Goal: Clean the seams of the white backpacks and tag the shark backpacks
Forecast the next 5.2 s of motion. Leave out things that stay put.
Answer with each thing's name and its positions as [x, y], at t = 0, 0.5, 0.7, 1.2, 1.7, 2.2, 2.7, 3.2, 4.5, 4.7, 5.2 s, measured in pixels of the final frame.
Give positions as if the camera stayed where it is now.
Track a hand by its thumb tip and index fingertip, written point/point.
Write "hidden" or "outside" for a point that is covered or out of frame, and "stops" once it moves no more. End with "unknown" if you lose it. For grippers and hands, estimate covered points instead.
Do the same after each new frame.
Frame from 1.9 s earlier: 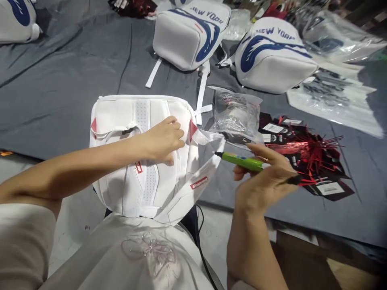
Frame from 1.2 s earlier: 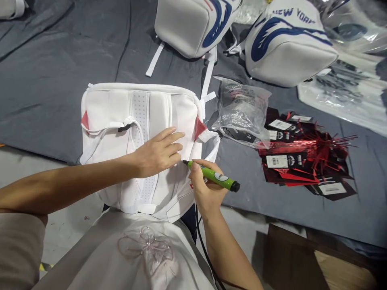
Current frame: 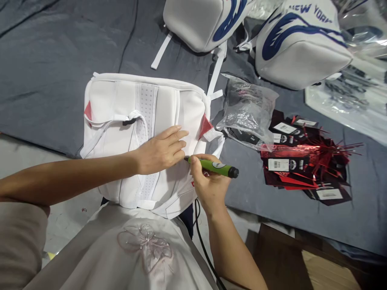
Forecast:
white shark backpack: [148, 143] [145, 145] [148, 147] [144, 172] [137, 219] [168, 214] [173, 195] [177, 184] [169, 177] stops
green heat pen: [213, 167] [214, 168] [214, 169] [219, 192] [209, 209] [196, 230] [206, 182] [192, 167] stops
left hand: [179, 155]/[176, 155] [180, 155]/[176, 154] [179, 156]/[175, 155] [165, 156]/[157, 162] [141, 188]/[127, 181] [163, 152]/[193, 109] [168, 150]/[205, 112] [172, 143]/[204, 112] [179, 145]/[204, 117] [177, 145]/[202, 118] [176, 146]/[203, 119]
right hand: [193, 157]/[192, 160] [192, 159]/[191, 160] [192, 160]/[190, 161] [190, 182]/[190, 175] unknown

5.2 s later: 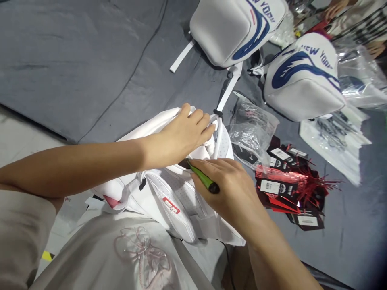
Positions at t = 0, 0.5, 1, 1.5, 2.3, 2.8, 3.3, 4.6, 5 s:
white shark backpack: [175, 181] [173, 183] [189, 206] [193, 200] [191, 192] [190, 193] [192, 193] [186, 189] [189, 198]
green heat pen: [203, 177] [199, 177] [190, 193] [191, 178] [187, 170] [184, 168] [186, 165] [245, 153] [279, 170]
small black card: hidden hidden hidden hidden hidden hidden hidden [238, 148] [245, 152]
left hand: [189, 152]/[222, 131] [185, 147]/[216, 128] [157, 154]/[210, 115] [162, 142]/[206, 114] [161, 136]/[203, 114] [161, 136]/[202, 114] [161, 136]/[202, 114] [166, 132]/[197, 111] [168, 136]/[200, 111]
right hand: [193, 171]/[186, 166] [192, 173]/[187, 167] [179, 190]/[170, 179] [183, 175]/[179, 162] [178, 165]/[174, 154] [178, 164]/[172, 152] [175, 164]/[170, 154] [245, 156]/[239, 153] [261, 160]/[250, 152]

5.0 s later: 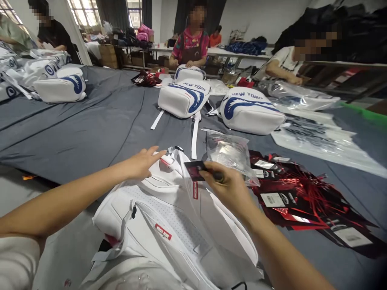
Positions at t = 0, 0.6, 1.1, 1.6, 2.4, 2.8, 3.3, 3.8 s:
white shark backpack: [175, 222] [151, 224] [150, 222] [156, 221] [155, 213] [160, 216] [185, 239] outside
green heat pen: [218, 176] [190, 186] [188, 172] [158, 182] [145, 175] [205, 184] [230, 265] [272, 111]
small black card: [195, 170] [165, 176] [169, 166] hidden hidden hidden hidden hidden
left hand: [149, 171]/[165, 151] [150, 178]/[153, 178] [145, 184]/[141, 164] [136, 186]/[136, 165] [134, 185]/[135, 166] [131, 183]/[132, 166] [140, 201]/[152, 191] outside
right hand: [204, 173]/[199, 169] [173, 177]/[169, 169] [174, 172]/[172, 174] [162, 182]/[156, 182] [144, 179]/[137, 176] [175, 189]/[171, 191] [202, 271]/[191, 252] [252, 96]/[248, 86]

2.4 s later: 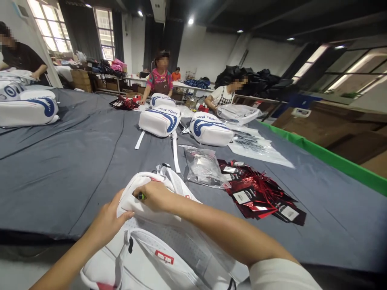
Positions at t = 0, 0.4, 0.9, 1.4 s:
white shark backpack: [157, 234] [162, 235] [198, 242] [187, 13]
green heat pen: [141, 196] [195, 194] [231, 256] [228, 135]
left hand: [132, 208]/[129, 189] [128, 207]/[126, 189] [166, 213]/[169, 204] [165, 67]/[170, 29]
right hand: [141, 200]/[133, 198] [171, 203]/[167, 207] [213, 271]/[200, 260] [216, 127]/[211, 119]

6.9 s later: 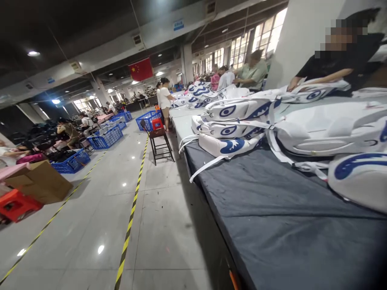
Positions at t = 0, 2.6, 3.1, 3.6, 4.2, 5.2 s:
white shark backpack: [360, 182] outside [376, 239] [359, 230] [357, 226] [362, 234]
orange air blow gun: [233, 278] outside outside hidden hidden [347, 238]

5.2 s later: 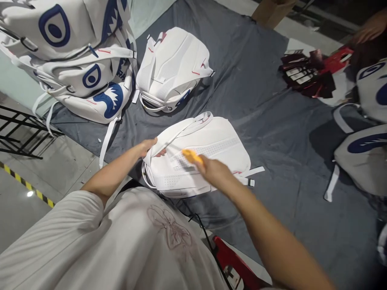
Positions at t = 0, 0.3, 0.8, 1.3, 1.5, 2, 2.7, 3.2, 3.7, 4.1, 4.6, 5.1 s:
white shark backpack: [197, 155] [197, 156] [196, 160] [195, 157] [196, 158] [195, 156] [200, 153] [205, 161] [207, 161] [206, 163] [206, 165] [200, 164]
orange air blow gun: [192, 157] [203, 173] [239, 184] [236, 234] [260, 225] [221, 213] [178, 227] [186, 216] [191, 215] [191, 222] [159, 223] [164, 225]
left hand: [157, 138]/[164, 147] [162, 138]/[169, 148] [178, 163]/[181, 150] [182, 188]/[190, 178] [184, 171]/[183, 174] [185, 173]/[187, 169] [167, 145]/[167, 151] [174, 145]/[181, 164] [173, 146]/[181, 165] [175, 146]/[185, 167] [180, 152]/[188, 172] [167, 191]/[184, 194]
right hand: [196, 162]/[198, 163] [203, 181]/[205, 182] [237, 193]/[239, 192] [245, 241]/[239, 249] [254, 234]/[248, 241] [228, 219]/[224, 221] [173, 235]/[174, 236] [180, 220]/[182, 220] [186, 219]/[186, 221] [187, 228]/[183, 227] [154, 229]/[155, 230] [162, 231]/[159, 233]

